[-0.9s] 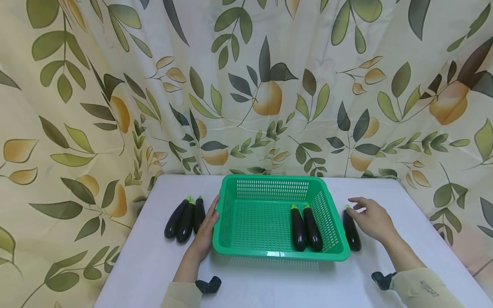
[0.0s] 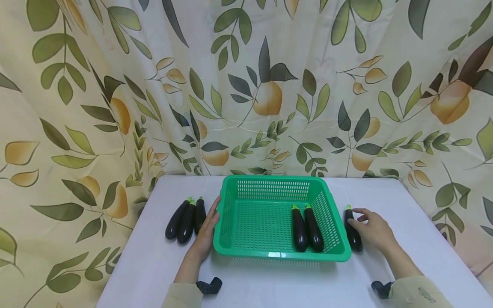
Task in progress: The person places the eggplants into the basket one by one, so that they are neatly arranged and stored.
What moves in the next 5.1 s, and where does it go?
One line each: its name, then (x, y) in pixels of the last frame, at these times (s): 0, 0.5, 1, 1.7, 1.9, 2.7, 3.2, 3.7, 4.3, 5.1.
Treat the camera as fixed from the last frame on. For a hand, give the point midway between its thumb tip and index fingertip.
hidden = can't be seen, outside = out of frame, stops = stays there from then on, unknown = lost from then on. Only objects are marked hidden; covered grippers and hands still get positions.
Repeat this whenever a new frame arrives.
dark purple eggplant: (353, 230) (352, 229) (352, 230) (352, 227) (353, 225) (353, 217) (354, 212) (349, 208) (340, 205) (324, 207)
right hand: (361, 214) (359, 215) (357, 217) (357, 214) (358, 212) (359, 205) (359, 201) (353, 195) (344, 193) (327, 195)

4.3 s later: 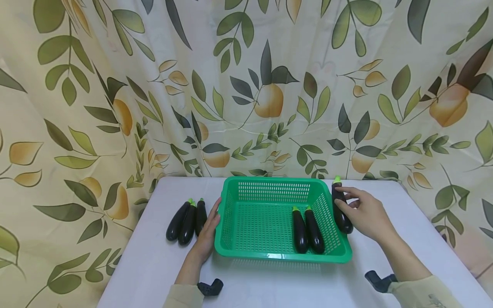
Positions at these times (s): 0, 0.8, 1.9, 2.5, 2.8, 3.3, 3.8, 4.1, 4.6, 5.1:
dark purple eggplant: (341, 206) (325, 208) (310, 212) (302, 214) (298, 216) (293, 220) (289, 221) (288, 223) (285, 224) (285, 226)
right hand: (345, 194) (328, 196) (313, 201) (305, 205) (302, 207) (297, 209) (293, 211) (291, 212) (288, 215) (287, 217)

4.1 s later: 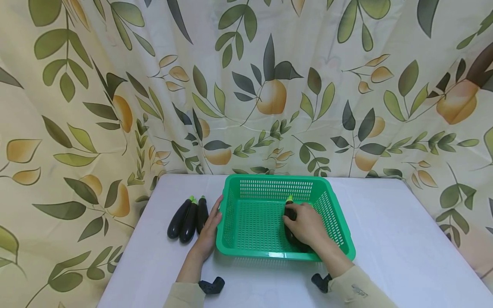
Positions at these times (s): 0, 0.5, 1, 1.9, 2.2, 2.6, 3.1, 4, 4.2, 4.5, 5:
right hand: (293, 211) (290, 213) (290, 215) (290, 220) (291, 220) (292, 218) (292, 212) (304, 207) (307, 205) (314, 204) (322, 201)

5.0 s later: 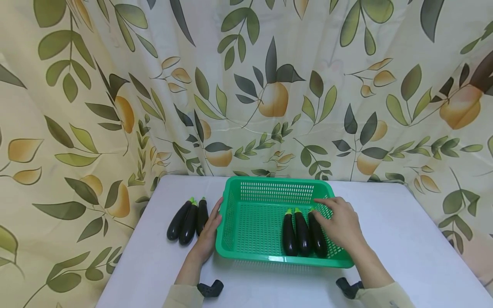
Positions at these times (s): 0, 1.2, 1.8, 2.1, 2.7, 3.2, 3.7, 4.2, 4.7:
right hand: (323, 205) (337, 207) (334, 206) stops

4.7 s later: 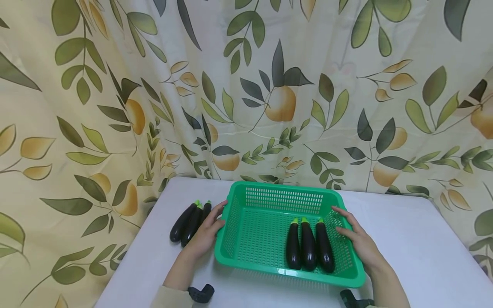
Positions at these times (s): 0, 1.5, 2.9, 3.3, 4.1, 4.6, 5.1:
left hand: (235, 209) (224, 208) (220, 216) (222, 215) (224, 215) (227, 214) (226, 211)

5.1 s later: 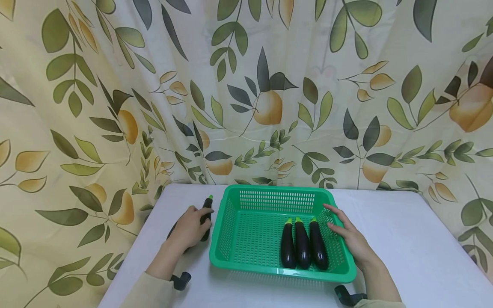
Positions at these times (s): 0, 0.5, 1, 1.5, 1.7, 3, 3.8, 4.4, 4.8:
dark purple eggplant: (206, 218) (203, 213) (206, 210) (216, 211) (220, 211) (236, 216) (241, 221) (242, 228) (242, 231)
left hand: (220, 215) (217, 209) (220, 204) (229, 207) (233, 208) (249, 213) (255, 219) (258, 228) (258, 230)

